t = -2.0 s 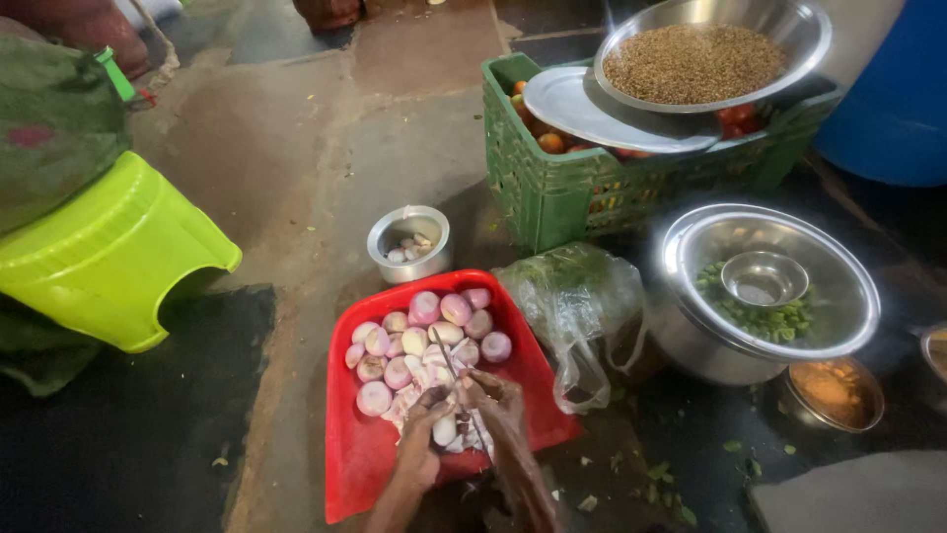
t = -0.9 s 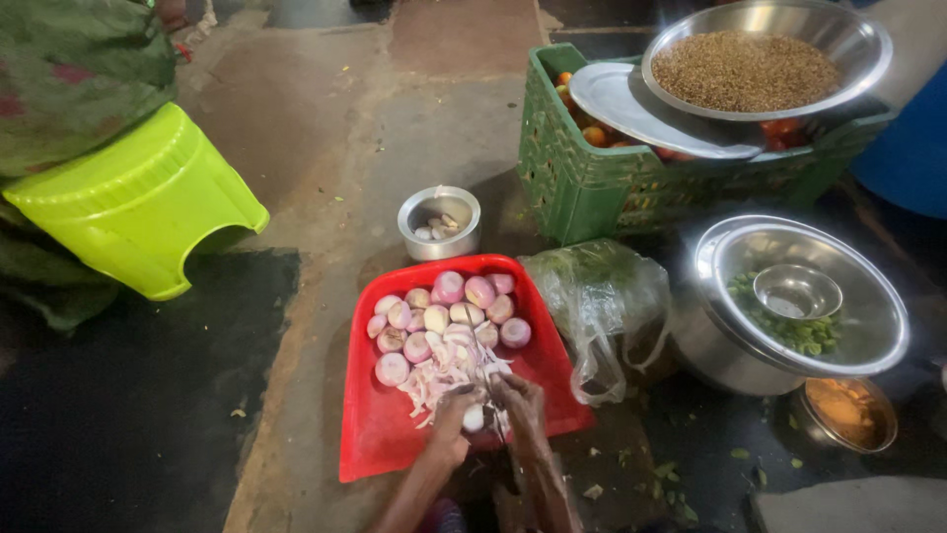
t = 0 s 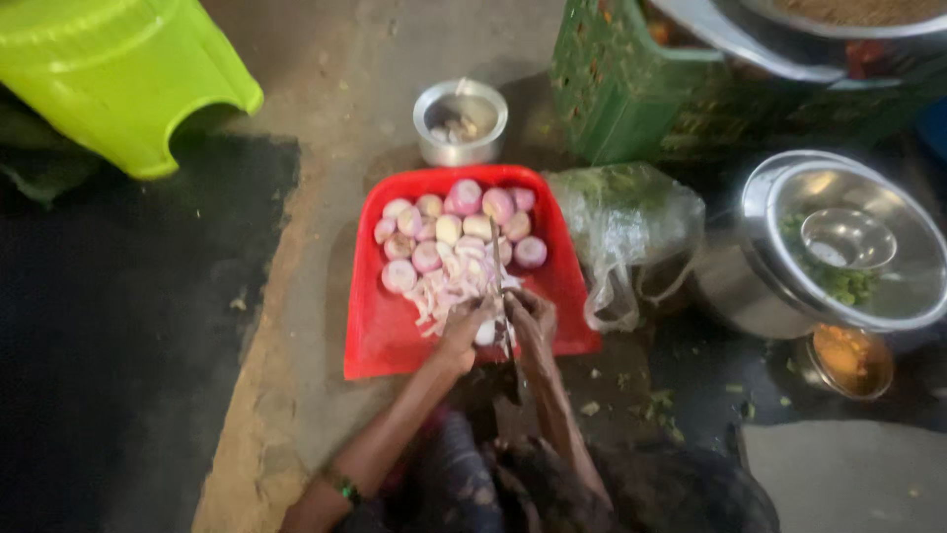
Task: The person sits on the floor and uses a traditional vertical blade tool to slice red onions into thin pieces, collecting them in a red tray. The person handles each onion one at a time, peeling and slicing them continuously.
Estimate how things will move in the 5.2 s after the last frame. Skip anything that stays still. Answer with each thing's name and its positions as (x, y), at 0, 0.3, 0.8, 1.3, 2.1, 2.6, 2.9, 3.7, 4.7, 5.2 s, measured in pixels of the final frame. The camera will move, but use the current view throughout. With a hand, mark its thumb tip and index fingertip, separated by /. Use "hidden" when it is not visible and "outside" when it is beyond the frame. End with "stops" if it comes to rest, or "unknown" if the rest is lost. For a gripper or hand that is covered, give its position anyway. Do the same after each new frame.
partly sliced onion: (497, 301) (489, 280) (488, 270) (496, 290) (443, 307) (437, 288) (450, 291) (433, 263) (485, 270) hidden
left hand: (498, 302)/(501, 295) (490, 287)/(488, 272) (493, 279)/(483, 266) (491, 283)/(493, 281) (436, 320)/(443, 299) (447, 303)/(447, 273) (462, 304)/(463, 280) (449, 285)/(448, 258) (471, 264)/(467, 257) (446, 224)/(459, 227)
right hand: (507, 292)/(502, 289) (508, 275)/(505, 263) (506, 262)/(502, 253) (505, 273)/(500, 283) (467, 293)/(470, 294) (465, 283)/(463, 271) (475, 284)/(472, 271) (461, 257)/(457, 245) (501, 265)/(496, 254) (448, 266)/(453, 227)

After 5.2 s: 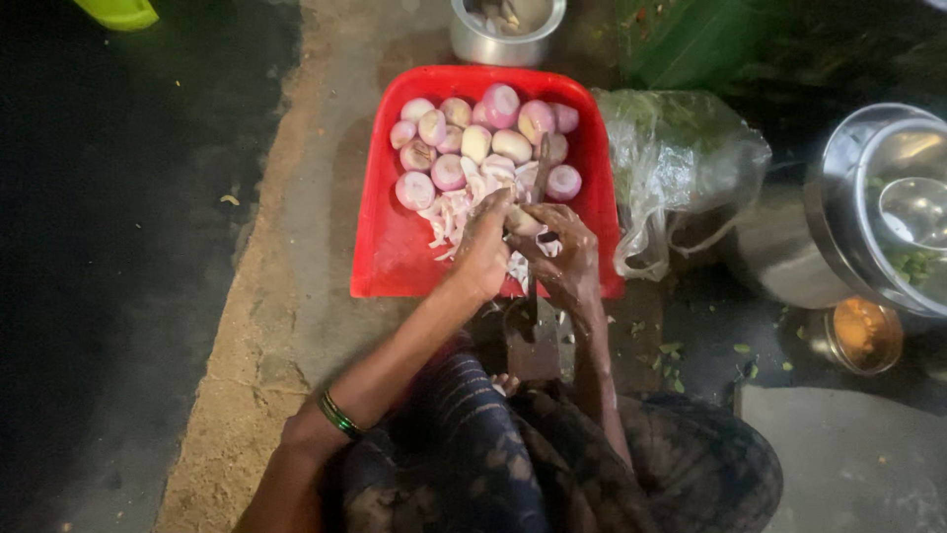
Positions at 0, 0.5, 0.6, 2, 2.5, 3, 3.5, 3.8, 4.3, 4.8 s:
peeled pinkish-white onion: (522, 222) (555, 215) (557, 207) (546, 241) (550, 218) (554, 216) (544, 219) stops
left hand: (508, 194)/(516, 196) (532, 211)/(531, 201) (535, 210)/(536, 199) (535, 234)/(539, 231) (541, 220)/(539, 210) (530, 220)/(535, 206) (533, 225)/(535, 216) (529, 226)/(530, 221) (535, 225)/(535, 215) (536, 219)/(538, 205)
right hand: (519, 238)/(527, 208) (566, 227)/(567, 198) (562, 221)/(564, 191) (558, 235)/(553, 222) (561, 217)/(557, 203) (565, 226)/(563, 204) (559, 219)/(554, 209) (565, 228)/(558, 213) (561, 218)/(554, 207) (562, 216)/(554, 198)

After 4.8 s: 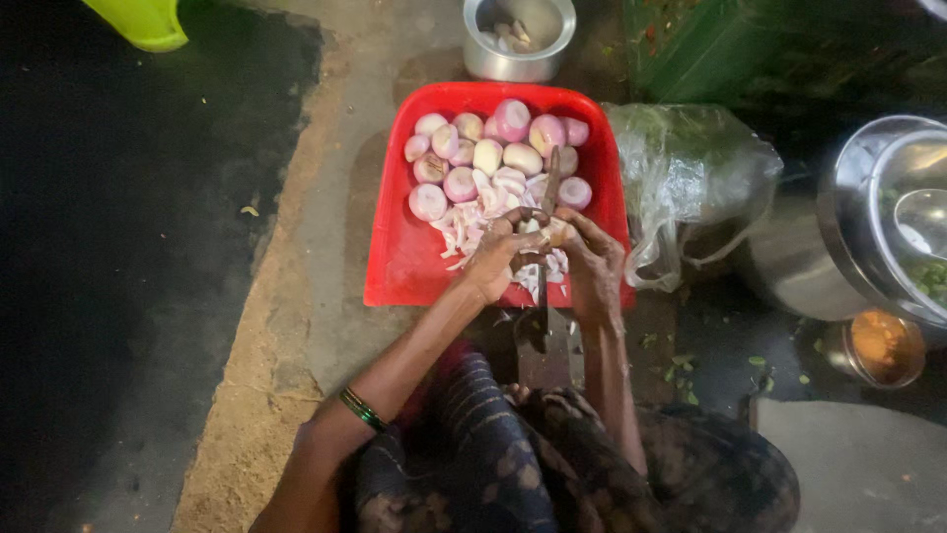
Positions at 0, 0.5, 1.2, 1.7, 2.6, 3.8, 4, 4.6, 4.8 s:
left hand: (541, 232)/(543, 219) (535, 239)/(542, 234) (539, 233)/(538, 221) (527, 196)/(531, 181) (553, 232)/(548, 222) (675, 321)/(692, 307) (701, 348)/(701, 333) (536, 232)/(536, 217) (539, 228)/(541, 214)
right hand: (565, 229)/(558, 212) (563, 234)/(551, 229) (570, 229)/(565, 214) (578, 227)/(580, 210) (568, 230)/(577, 209) (575, 226)/(578, 206) (571, 228)/(572, 206) (548, 238)/(562, 206) (556, 228)/(566, 201)

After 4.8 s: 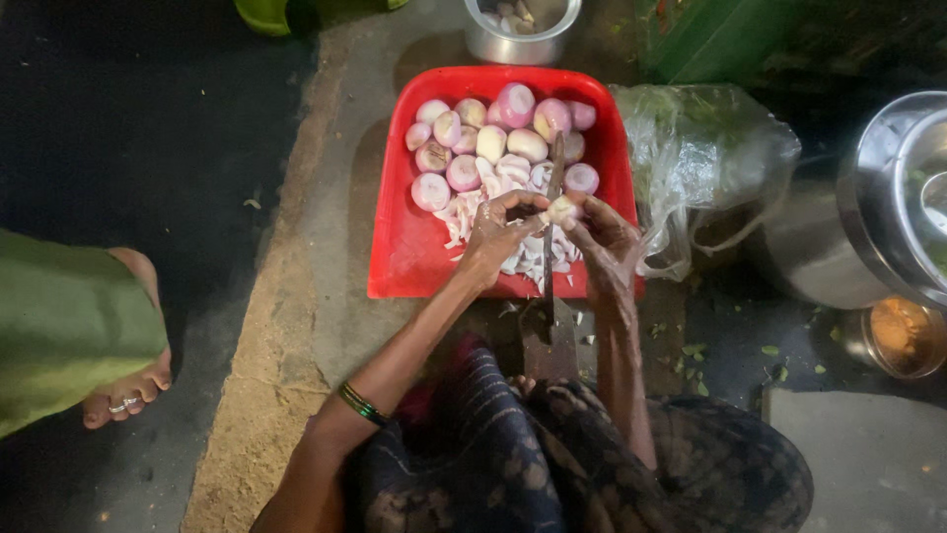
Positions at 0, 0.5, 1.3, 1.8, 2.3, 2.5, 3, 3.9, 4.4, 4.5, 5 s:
peeled pinkish-white onion: (561, 212) (554, 230) (556, 217) (557, 222) (557, 212) (551, 221) (552, 211) (543, 210) (542, 224) (541, 222) hidden
left hand: (546, 221)/(548, 206) (541, 228)/(541, 218) (553, 226)/(546, 210) (542, 231)/(542, 217) (552, 224)/(545, 206) (541, 230)/(538, 221) (547, 226)/(543, 203) (547, 217)/(540, 200) (538, 223)/(537, 214) (537, 223)/(536, 218) (530, 191)/(542, 189)
right hand: (565, 221)/(575, 192) (558, 223)/(559, 211) (568, 216)/(568, 201) (572, 224)/(568, 207) (568, 209)/(563, 197) (563, 219)/(554, 217) (566, 203)/(558, 196) (561, 207)/(559, 194) (555, 211)/(553, 205) (554, 215)/(552, 209) (615, 212)/(619, 200)

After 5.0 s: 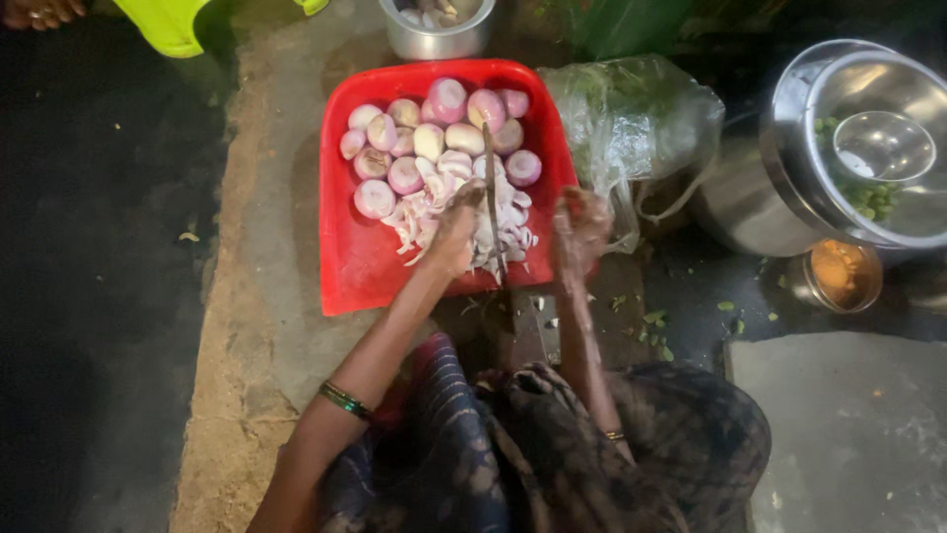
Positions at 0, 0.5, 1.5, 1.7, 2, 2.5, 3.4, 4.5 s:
small peeled purple onion: (522, 169) (522, 169) (522, 169) (519, 169) (519, 175) (572, 178) (566, 175) (528, 192)
left hand: (481, 191)/(491, 187) (446, 201)/(455, 188) (446, 220)/(456, 211) (444, 220)/(452, 212) (448, 208)/(454, 200) (505, 158)/(506, 145) (510, 150)/(512, 124) (457, 187)/(441, 133)
right hand: (562, 201)/(565, 189) (574, 114)/(632, 53) (539, 188)/(539, 167) (518, 181)/(522, 132) (512, 187)/(524, 144) (548, 190)/(580, 160) (545, 185)/(574, 160) (530, 219)/(550, 175)

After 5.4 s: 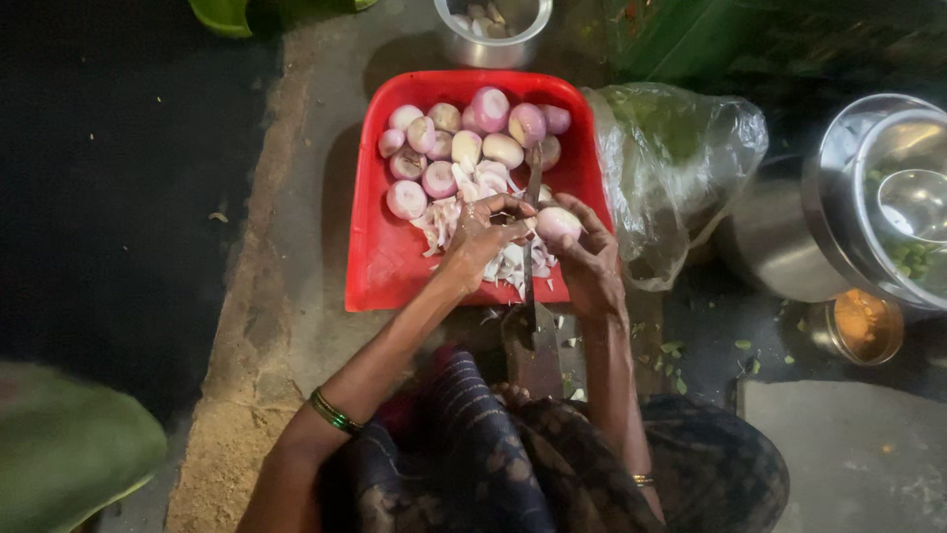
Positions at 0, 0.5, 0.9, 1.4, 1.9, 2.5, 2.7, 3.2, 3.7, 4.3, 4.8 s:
large peeled pale pink onion: (558, 227) (554, 220) (542, 241) (552, 229) (549, 223) (542, 241) (542, 245) (544, 237) (552, 230) (546, 227) (541, 244)
left hand: (532, 228)/(532, 214) (528, 225)/(527, 212) (522, 241)/(524, 241) (527, 230)/(527, 220) (526, 227)/(527, 215) (515, 242)/(520, 239) (516, 252)/(521, 243) (520, 247)/(522, 241) (527, 235)/(524, 224) (536, 228)/(528, 213) (521, 247)/(514, 239)
right hand: (562, 236)/(562, 198) (570, 213)/(558, 194) (558, 230)/(547, 229) (565, 221)/(553, 206) (554, 218)/(548, 204) (544, 229)/(537, 235) (546, 233)/(541, 231) (544, 230)/(547, 229) (572, 220)/(557, 205) (560, 218)/(551, 205) (543, 236)/(537, 235)

